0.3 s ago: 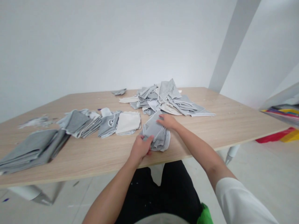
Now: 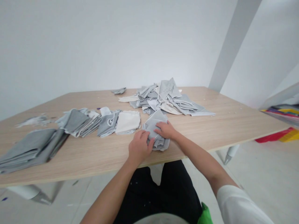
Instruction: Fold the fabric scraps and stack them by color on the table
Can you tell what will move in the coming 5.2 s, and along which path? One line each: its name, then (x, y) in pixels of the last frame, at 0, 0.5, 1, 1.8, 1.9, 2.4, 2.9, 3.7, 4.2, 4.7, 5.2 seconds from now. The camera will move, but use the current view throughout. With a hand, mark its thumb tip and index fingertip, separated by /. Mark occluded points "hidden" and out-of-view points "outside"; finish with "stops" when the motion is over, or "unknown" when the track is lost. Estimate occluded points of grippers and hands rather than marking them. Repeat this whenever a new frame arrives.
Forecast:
small gray fabric scrap: (155, 128) (155, 128) (154, 129) (158, 122) (158, 122) (157, 122) (158, 120) (156, 121) (158, 123) stops
layered gray fabric scraps: (162, 143) (163, 140) (162, 140) (163, 132) (164, 133) (162, 133) (169, 130) stops
long gray fabric scrap: (167, 88) (167, 88) (167, 88) (167, 88) (167, 88) (167, 88) (167, 89) (165, 89) (168, 92) (147, 152) (144, 152)
left hand: (154, 140)/(151, 134) (159, 146)/(157, 138) (156, 150)/(154, 141) (163, 137)/(158, 132) (160, 139)/(154, 138) (159, 137)/(158, 128) (160, 140)/(161, 128) (159, 140)/(160, 129) (154, 129)/(150, 115) (140, 122)/(127, 103) (127, 134)/(131, 123)
right hand: (155, 129)/(156, 124) (161, 122)/(162, 119) (165, 116)/(167, 114) (163, 119)/(166, 120) (165, 120)/(170, 119) (163, 123)/(162, 118) (166, 102)/(169, 100) (168, 75)/(166, 80) (175, 53)/(170, 58) (146, 113)/(139, 111) (172, 144)/(170, 157)

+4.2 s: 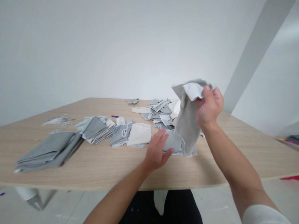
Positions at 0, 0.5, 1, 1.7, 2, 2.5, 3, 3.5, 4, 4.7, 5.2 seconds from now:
long gray fabric scrap: (189, 115) (180, 213) (177, 214) outside (169, 186) (167, 192) outside outside outside outside (191, 219)
left hand: (172, 150)/(169, 135) (171, 149)/(161, 128) (153, 155)/(156, 144) (160, 160)/(162, 167) (135, 136)/(136, 137) (140, 145)/(145, 139) (175, 165)/(171, 178) (177, 184)/(171, 191) (156, 191)/(161, 191) outside (121, 186)/(125, 185)
right hand: (207, 87)/(200, 90) (198, 153)/(185, 146) (214, 185)/(209, 198) (187, 165)/(187, 166) (231, 137)/(235, 139) (207, 154)/(207, 142) (173, 220)/(182, 190) (216, 196)/(207, 202) (236, 183)/(219, 182) (237, 157)/(228, 168) (252, 164)/(235, 164)

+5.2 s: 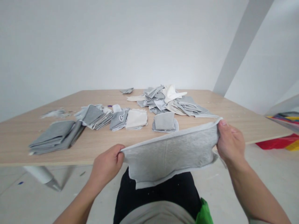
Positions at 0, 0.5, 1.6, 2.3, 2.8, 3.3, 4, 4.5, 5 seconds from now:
long gray fabric scrap: (169, 156) (177, 157) (175, 167) (166, 183) (168, 183) (169, 173) (169, 174) (167, 176) (167, 182)
left hand: (122, 153)/(125, 154) (123, 157)/(127, 160) (179, 187)/(181, 183) (147, 175)/(148, 159) (152, 178)/(153, 167) (146, 164)/(148, 160) (134, 167)/(136, 161) (132, 173)/(132, 158) (131, 171)/(127, 174)
right hand: (221, 123)/(211, 127) (243, 119)/(226, 120) (157, 118)/(168, 128) (193, 174)/(182, 186) (186, 183)/(183, 190) (199, 182)/(190, 189) (203, 178)/(194, 171) (208, 172)/(202, 158) (204, 173)/(198, 173)

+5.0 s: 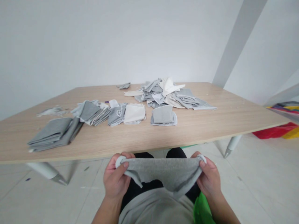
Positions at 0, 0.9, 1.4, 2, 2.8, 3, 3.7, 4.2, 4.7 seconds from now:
long gray fabric scrap: (164, 171) (168, 172) (165, 170) (161, 168) (156, 169) (157, 166) (164, 118) (171, 119) (167, 128)
left hand: (128, 162)/(125, 165) (136, 170)/(134, 168) (129, 163)/(129, 161) (121, 162)/(115, 163) (112, 163)/(107, 163) (111, 160)/(106, 161) (131, 105)/(131, 101) (142, 108)/(143, 105) (153, 111)/(155, 109)
right hand: (200, 161)/(194, 161) (202, 155)/(204, 161) (199, 158)/(203, 163) (197, 159)/(196, 157) (197, 162)/(200, 164) (200, 158)/(202, 160) (194, 98)/(196, 99) (195, 99)/(193, 102) (178, 115)/(175, 112)

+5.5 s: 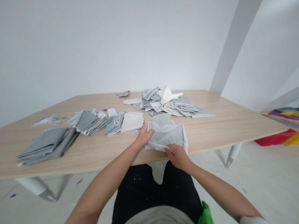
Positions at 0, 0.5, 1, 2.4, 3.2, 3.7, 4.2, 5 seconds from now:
long gray fabric scrap: (168, 138) (170, 136) (174, 131) (168, 194) (168, 209) (168, 204) (162, 204) (165, 220)
left hand: (153, 132)/(154, 127) (158, 146)/(159, 137) (130, 122)/(127, 121) (118, 180)/(112, 187) (120, 215)/(115, 221) (115, 196)/(109, 203) (109, 183)/(106, 182) (160, 189)/(161, 190)
right hand: (167, 149)/(165, 152) (184, 130)/(181, 134) unknown

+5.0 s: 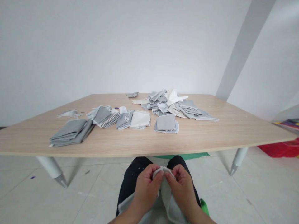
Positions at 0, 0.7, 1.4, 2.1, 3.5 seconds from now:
long gray fabric scrap: (165, 196) (167, 202) (167, 206) (167, 201) (163, 205)
left hand: (162, 172)/(163, 174) (167, 174)/(164, 179) (167, 181)/(169, 170) (161, 180)/(162, 166) outside/(153, 209)
right hand: (167, 173)/(173, 178) (170, 168)/(168, 176) (166, 177)/(160, 177) (168, 174)/(163, 182) (168, 184)/(169, 195)

